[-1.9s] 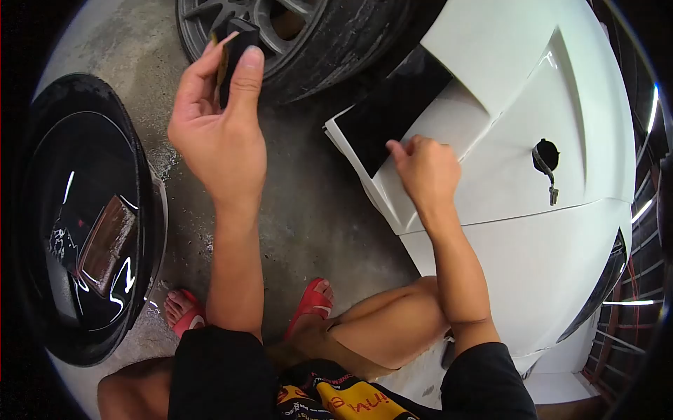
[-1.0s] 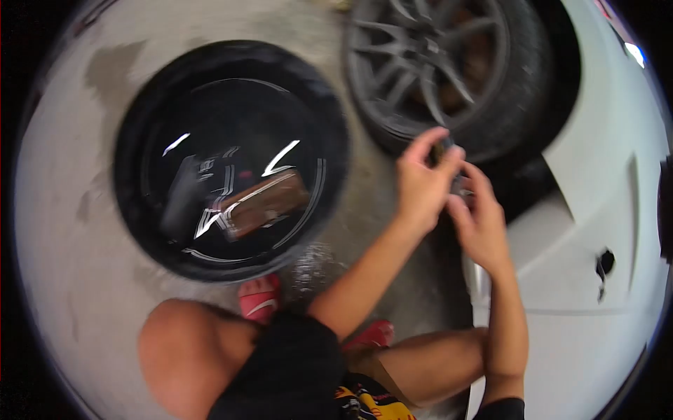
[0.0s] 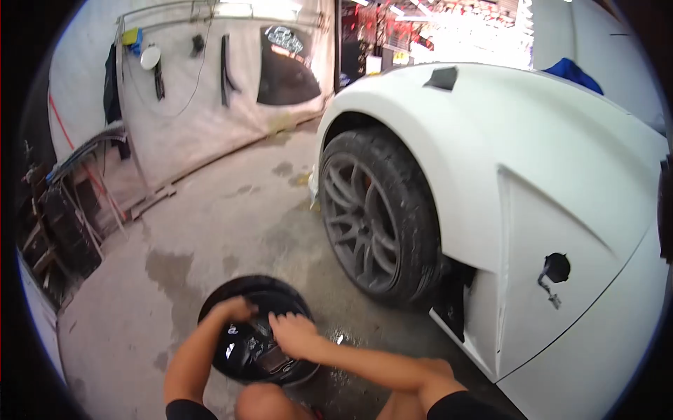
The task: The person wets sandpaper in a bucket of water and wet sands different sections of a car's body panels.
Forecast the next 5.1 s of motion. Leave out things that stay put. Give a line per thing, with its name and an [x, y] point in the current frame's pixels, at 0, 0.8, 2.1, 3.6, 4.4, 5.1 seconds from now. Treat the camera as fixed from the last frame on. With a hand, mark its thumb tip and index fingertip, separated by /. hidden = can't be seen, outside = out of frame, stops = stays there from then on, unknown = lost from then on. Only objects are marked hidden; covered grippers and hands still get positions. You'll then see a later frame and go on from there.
dark gray sandpaper sheet: [442, 79] [442, 79] [205, 303] [426, 336] [471, 321] [484, 300]
left hand: [254, 318]/[249, 314] [274, 309]/[266, 308] [204, 291]/[207, 284] [429, 341]/[440, 327] [463, 332]/[451, 313] [469, 306]/[450, 284]
right hand: [278, 334]/[274, 316] [324, 186]/[329, 186] [231, 311]/[226, 303] [441, 334]/[438, 330] [494, 326]/[502, 324] [484, 333]/[489, 332]

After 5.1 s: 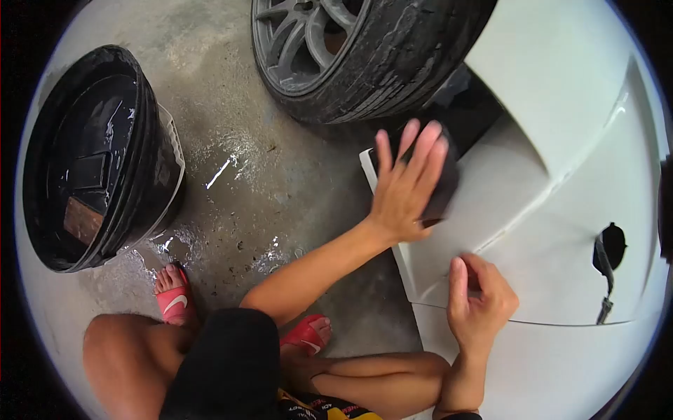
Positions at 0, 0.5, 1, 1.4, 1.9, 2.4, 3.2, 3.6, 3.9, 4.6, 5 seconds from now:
dark gray sandpaper sheet: [439, 178] [416, 177] [475, 151] [434, 196] [438, 194] [404, 209] [399, 231] [392, 195] [388, 178] [401, 247] [420, 223]
left hand: [447, 189]/[440, 130] [419, 200]/[415, 149] [466, 196]/[483, 128] [433, 229]/[439, 172] [445, 217]/[439, 164] [418, 241]/[400, 198] [412, 249]/[389, 216] [399, 198]/[372, 171] [398, 181]/[368, 158] [415, 272]/[396, 232] [422, 250]/[412, 199]
right hand: [459, 256]/[465, 259] [458, 259]/[465, 262] [456, 262]/[463, 264] [457, 261]/[465, 261] [458, 270]/[464, 272] [461, 262]/[464, 263] [466, 262]/[467, 262] [464, 260]/[464, 261] [464, 264]/[464, 264] [473, 268]/[472, 263] [466, 268]/[467, 263]

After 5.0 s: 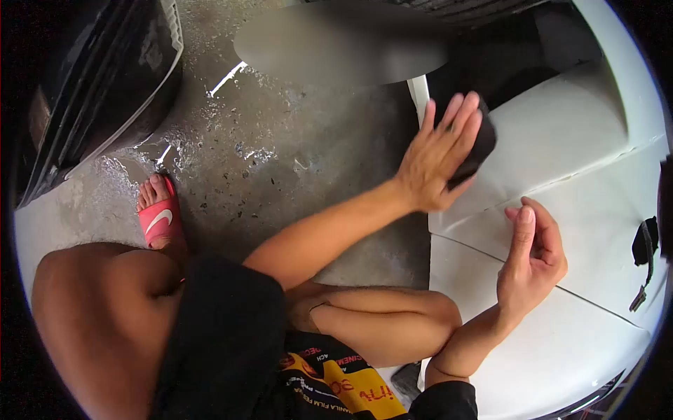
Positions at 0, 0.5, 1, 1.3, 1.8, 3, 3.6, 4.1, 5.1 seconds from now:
dark gray sandpaper sheet: [474, 142] [445, 150] [551, 116] [584, 105] [595, 68] [558, 66] [484, 98] [467, 106] [478, 137]
left hand: [468, 175]/[471, 111] [451, 175]/[462, 119] [539, 139]/[577, 72] [566, 138]/[602, 74] [590, 106]/[597, 27] [551, 112]/[567, 27] [490, 138]/[478, 64] [490, 132]/[447, 78] [482, 174]/[485, 105]
right hand: [525, 208]/[523, 202] [522, 211]/[528, 206] [529, 210]/[537, 208] [529, 210]/[534, 206] [527, 212]/[530, 210] [526, 219]/[534, 214] [527, 209]/[527, 208] [529, 215]/[527, 211] [553, 231]/[542, 229]

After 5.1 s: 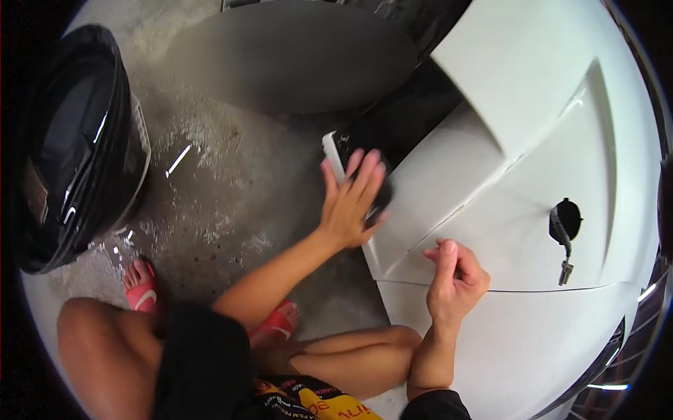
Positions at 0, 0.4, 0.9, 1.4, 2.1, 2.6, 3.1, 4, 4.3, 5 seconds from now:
dark gray sandpaper sheet: [377, 191] [400, 171] [365, 193] [364, 178] [345, 156] [333, 166] [345, 164] [350, 155] [357, 197] [389, 183]
left hand: [389, 218]/[377, 165] [400, 198]/[397, 146] [376, 218]/[366, 176] [380, 195]/[347, 161] [362, 169]/[337, 145] [359, 174]/[336, 152] [368, 188]/[342, 161] [367, 178]/[340, 139] [368, 226]/[353, 187] [394, 207]/[393, 157]
right hand: [447, 243]/[439, 245] [457, 246]/[445, 244] [505, 273]/[440, 239] [499, 257]/[437, 233] [511, 260]/[450, 234] [522, 294]/[479, 255] [515, 295]/[469, 264] [517, 276]/[471, 250] [511, 278]/[468, 252] [509, 278]/[463, 251]

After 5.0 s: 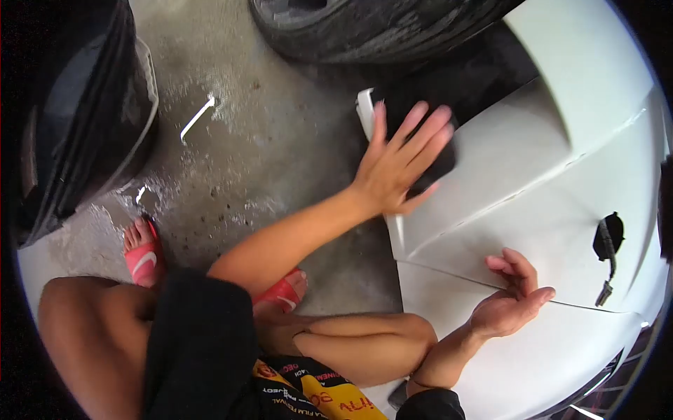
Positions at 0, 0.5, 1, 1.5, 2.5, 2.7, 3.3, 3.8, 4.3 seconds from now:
dark gray sandpaper sheet: [436, 157] [431, 148] [482, 92] [494, 66] [413, 108] [401, 151] [406, 118] [388, 171] [404, 168]
left hand: [437, 187]/[445, 128] [432, 175]/[441, 120] [479, 128]/[487, 55] [481, 112]/[496, 44] [420, 136]/[404, 78] [411, 179]/[385, 134] [430, 137]/[394, 87] [399, 184]/[379, 144] [386, 167]/[404, 197]
right hand: [553, 295]/[506, 251] [557, 280]/[507, 243] [555, 262]/[499, 233] [553, 260]/[499, 229] [555, 258]/[503, 222] [550, 259]/[502, 224] [550, 264]/[495, 231] [521, 242]/[479, 218] [420, 198]/[388, 131]

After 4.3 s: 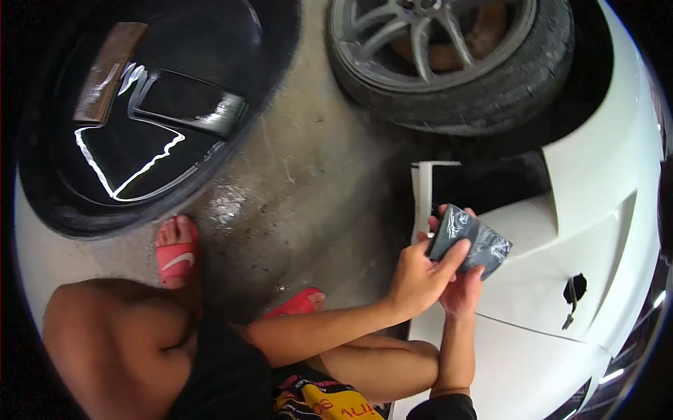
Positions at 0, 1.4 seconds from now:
dark gray sandpaper sheet: [470, 241] [515, 192]
left hand: [464, 241]/[463, 256] [420, 125]/[430, 134]
right hand: [482, 261]/[458, 213] [517, 210]/[535, 176]

